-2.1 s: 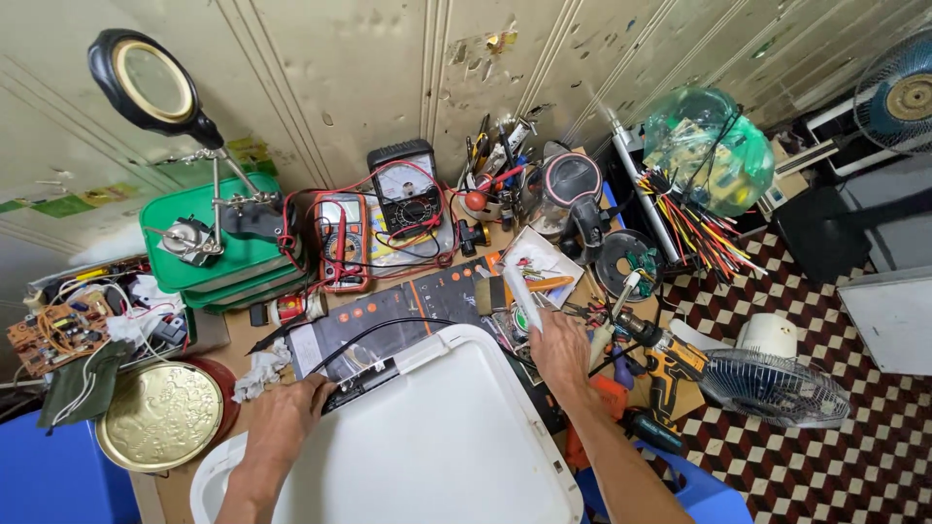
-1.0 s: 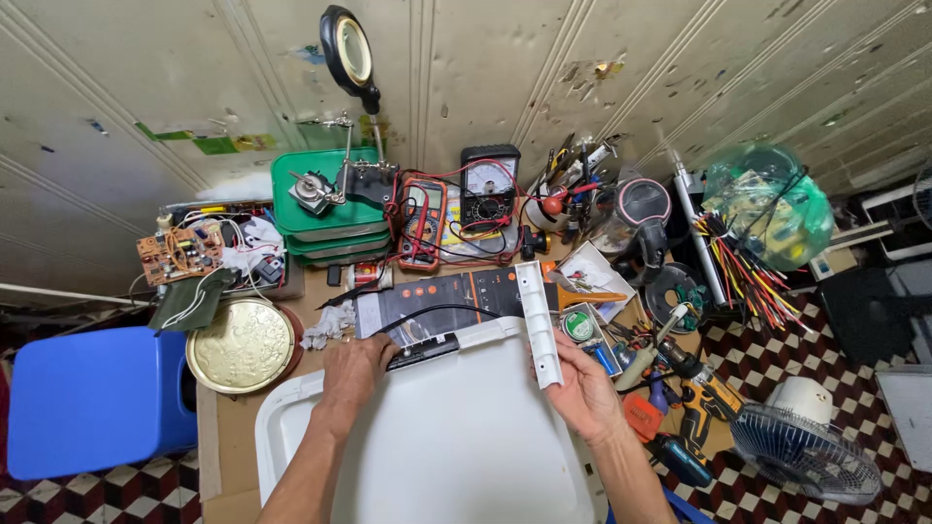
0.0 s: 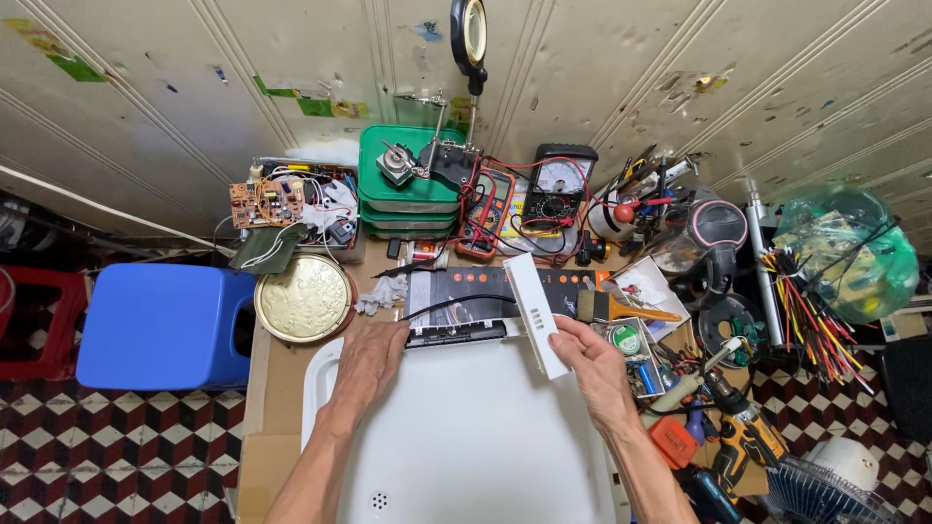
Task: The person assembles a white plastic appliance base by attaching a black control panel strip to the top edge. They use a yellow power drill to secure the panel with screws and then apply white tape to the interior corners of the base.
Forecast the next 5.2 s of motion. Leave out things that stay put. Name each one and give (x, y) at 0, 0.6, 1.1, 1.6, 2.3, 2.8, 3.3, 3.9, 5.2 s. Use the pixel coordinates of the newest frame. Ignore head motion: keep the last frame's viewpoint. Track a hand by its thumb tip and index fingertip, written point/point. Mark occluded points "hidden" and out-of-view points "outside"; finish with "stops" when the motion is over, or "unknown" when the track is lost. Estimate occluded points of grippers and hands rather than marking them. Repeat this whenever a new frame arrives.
white plastic cover strip: (536, 316) (455, 336) (445, 338) (461, 336) (463, 328) (459, 334) (460, 314) (461, 329) (462, 335)
left hand: (402, 334)/(404, 327) (381, 334)/(390, 311) (416, 363)/(409, 326) (415, 356)/(414, 330) (409, 355)/(410, 331) (407, 361)/(404, 337) (416, 328)/(412, 302) (415, 339)/(411, 316) (416, 356)/(421, 322)
right hand: (554, 339)/(550, 320) (501, 345)/(482, 326) (489, 346)/(471, 330) (514, 345)/(506, 317) (512, 341)/(507, 314) (515, 344)/(512, 313) (507, 326)/(508, 306) (503, 332)/(508, 313) (505, 345)/(507, 319)

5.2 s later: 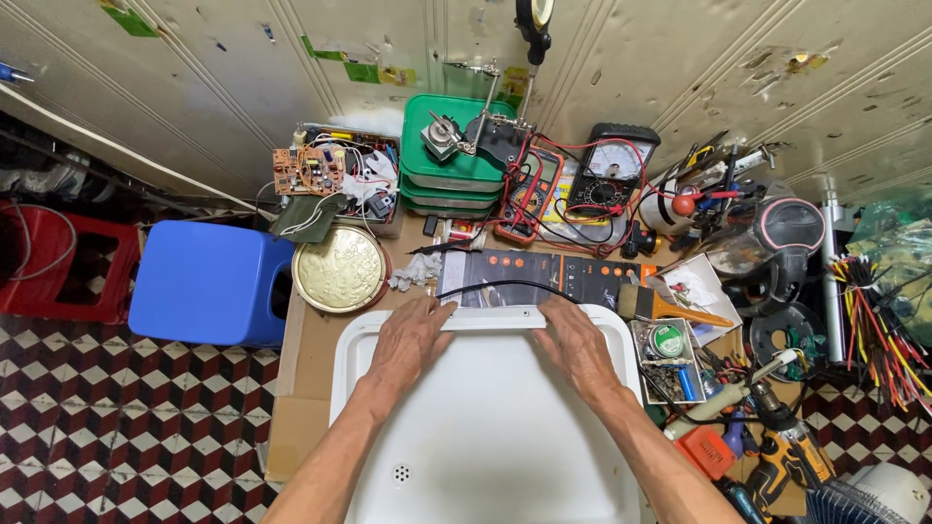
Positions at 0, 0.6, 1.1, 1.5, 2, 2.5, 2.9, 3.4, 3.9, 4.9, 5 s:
white plastic cover strip: (492, 319) (490, 322) (490, 320) (489, 321) (493, 319) (514, 322) (513, 316) (482, 317) stops
left hand: (443, 339)/(451, 305) (445, 337)/(448, 307) (446, 338)/(445, 306) (451, 334)/(449, 308) (476, 339)/(466, 308) (502, 335)/(493, 313) (473, 337)/(455, 314) (380, 387)/(354, 335) (373, 444)/(354, 405) (461, 427)/(462, 447) (418, 405)/(413, 409)
right hand: (536, 335)/(541, 309) (535, 333)/(536, 311) (534, 334)/(534, 306) (530, 334)/(534, 309) (524, 339)/(529, 305) (547, 339)/(556, 307) (604, 412)/(639, 384) (611, 447)/(646, 414) (615, 480)/(648, 448) (595, 424)/(601, 428) (565, 431)/(560, 396)

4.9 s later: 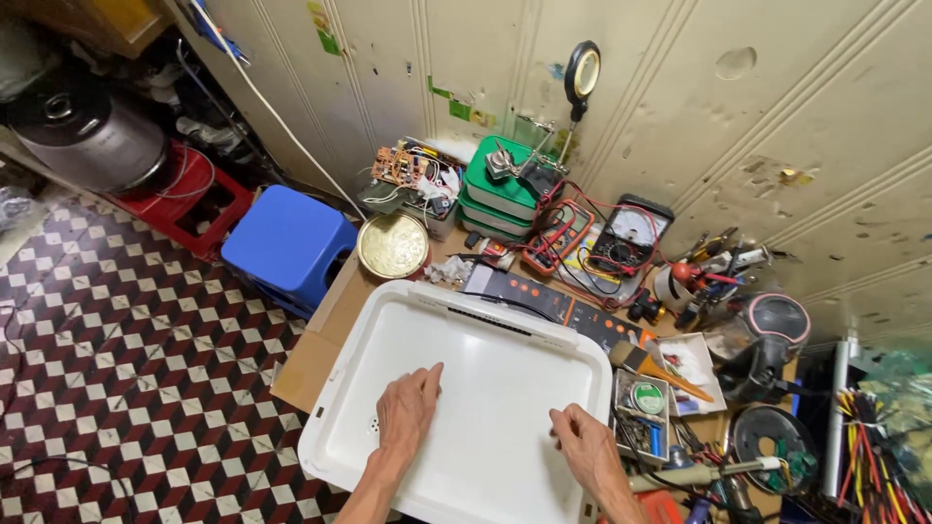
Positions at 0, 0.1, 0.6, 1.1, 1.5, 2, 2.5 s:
left hand: (441, 375)/(435, 397) (414, 342)/(409, 346) (391, 260)/(391, 257) (408, 263)/(409, 256) (414, 259)/(415, 255) (444, 260)/(440, 259) (513, 370)/(517, 374)
right hand: (552, 419)/(558, 430) (525, 417)/(531, 392) (480, 399)/(483, 401) (479, 388)/(478, 398) (478, 383)/(477, 391) (489, 381)/(488, 387) outside

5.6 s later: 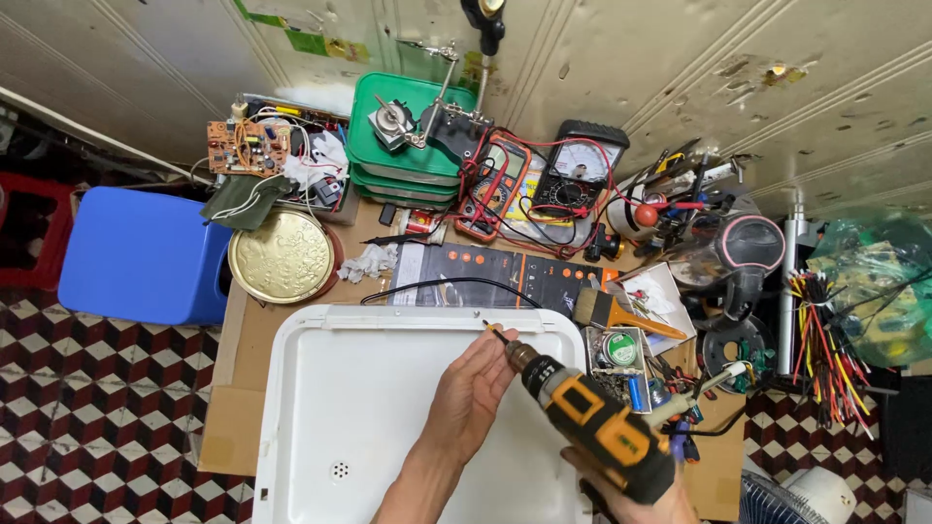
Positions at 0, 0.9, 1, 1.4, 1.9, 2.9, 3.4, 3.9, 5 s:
yellow and black power drill: hidden (631, 379) (625, 392) (634, 395) (640, 393) hidden hidden hidden (522, 331)
small metal screw: (485, 323) hidden hidden hidden hidden (474, 353) (497, 350) (487, 335) hidden
left hand: (487, 343)/(501, 328) (482, 292)/(475, 290) (487, 297)/(484, 291) (484, 296)/(484, 296) (483, 292)/(487, 286) (460, 356)/(462, 335) (490, 357)/(490, 337) (475, 337)/(478, 322) (443, 313)/(464, 301)

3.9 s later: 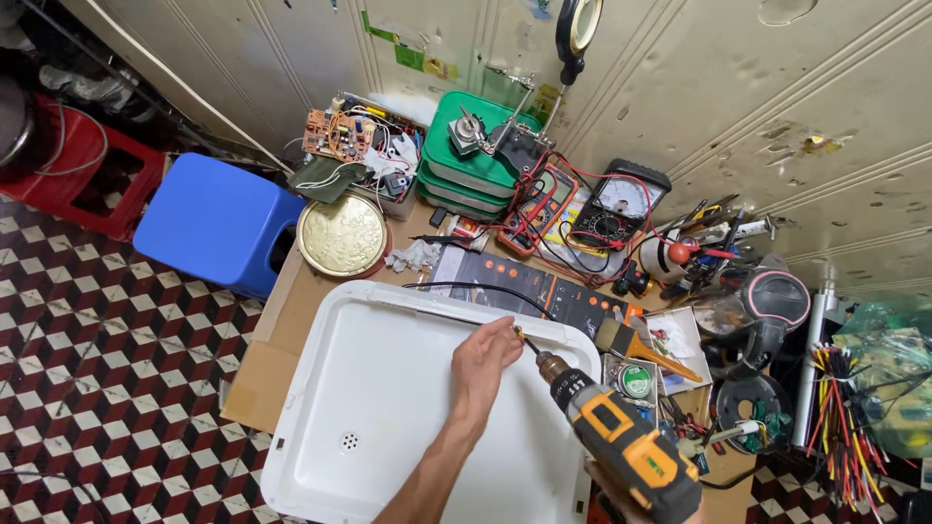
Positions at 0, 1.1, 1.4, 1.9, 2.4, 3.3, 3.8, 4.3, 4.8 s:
yellow and black power drill: hidden (562, 299) (553, 294) (545, 299) (545, 295) (538, 287) (555, 304) (536, 310) (496, 346)
left hand: (507, 330)/(510, 320) (477, 310)/(498, 304) (485, 326)/(498, 297) (492, 329)/(499, 307) (493, 329)/(500, 308) (499, 327)/(499, 307) (511, 330)/(512, 310) (362, 281)/(362, 275) (348, 263)/(343, 270)

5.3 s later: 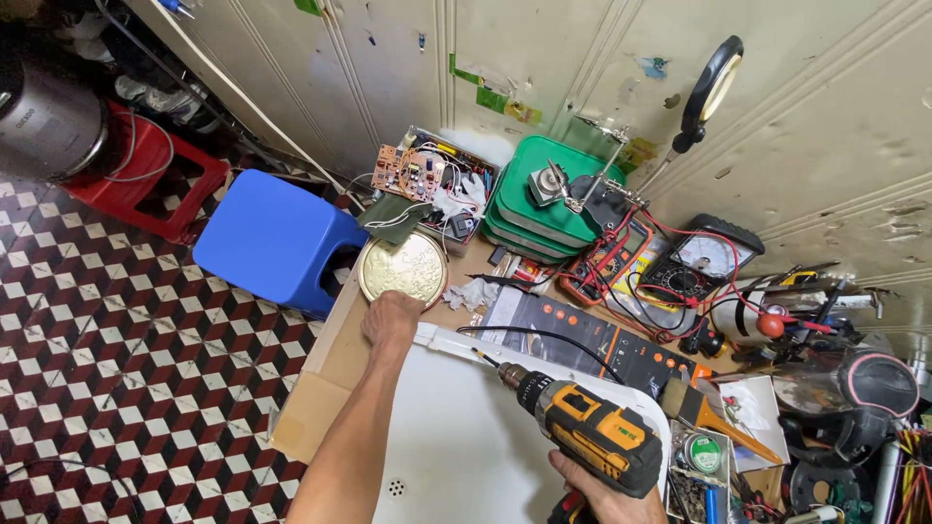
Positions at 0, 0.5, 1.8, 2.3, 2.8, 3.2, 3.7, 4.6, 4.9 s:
yellow and black power drill: (593, 434) (605, 447) outside outside outside outside outside (608, 486) (579, 371)
small metal screw: hidden hidden (518, 486) (519, 502) (508, 444) (505, 421) (512, 409) (519, 361) hidden
left hand: (419, 303)/(411, 305) (412, 301)/(407, 302) (510, 501)/(515, 476) (509, 509)/(508, 486) (493, 449)/(496, 431) (493, 424)/(501, 405) (499, 413)/(510, 393) (502, 358)/(513, 350) (483, 335)/(507, 333)
right hand: (556, 464)/(564, 430) (560, 469)/(571, 445) outside outside outside outside/(617, 523) outside outside/(607, 488) (563, 418)/(588, 391)

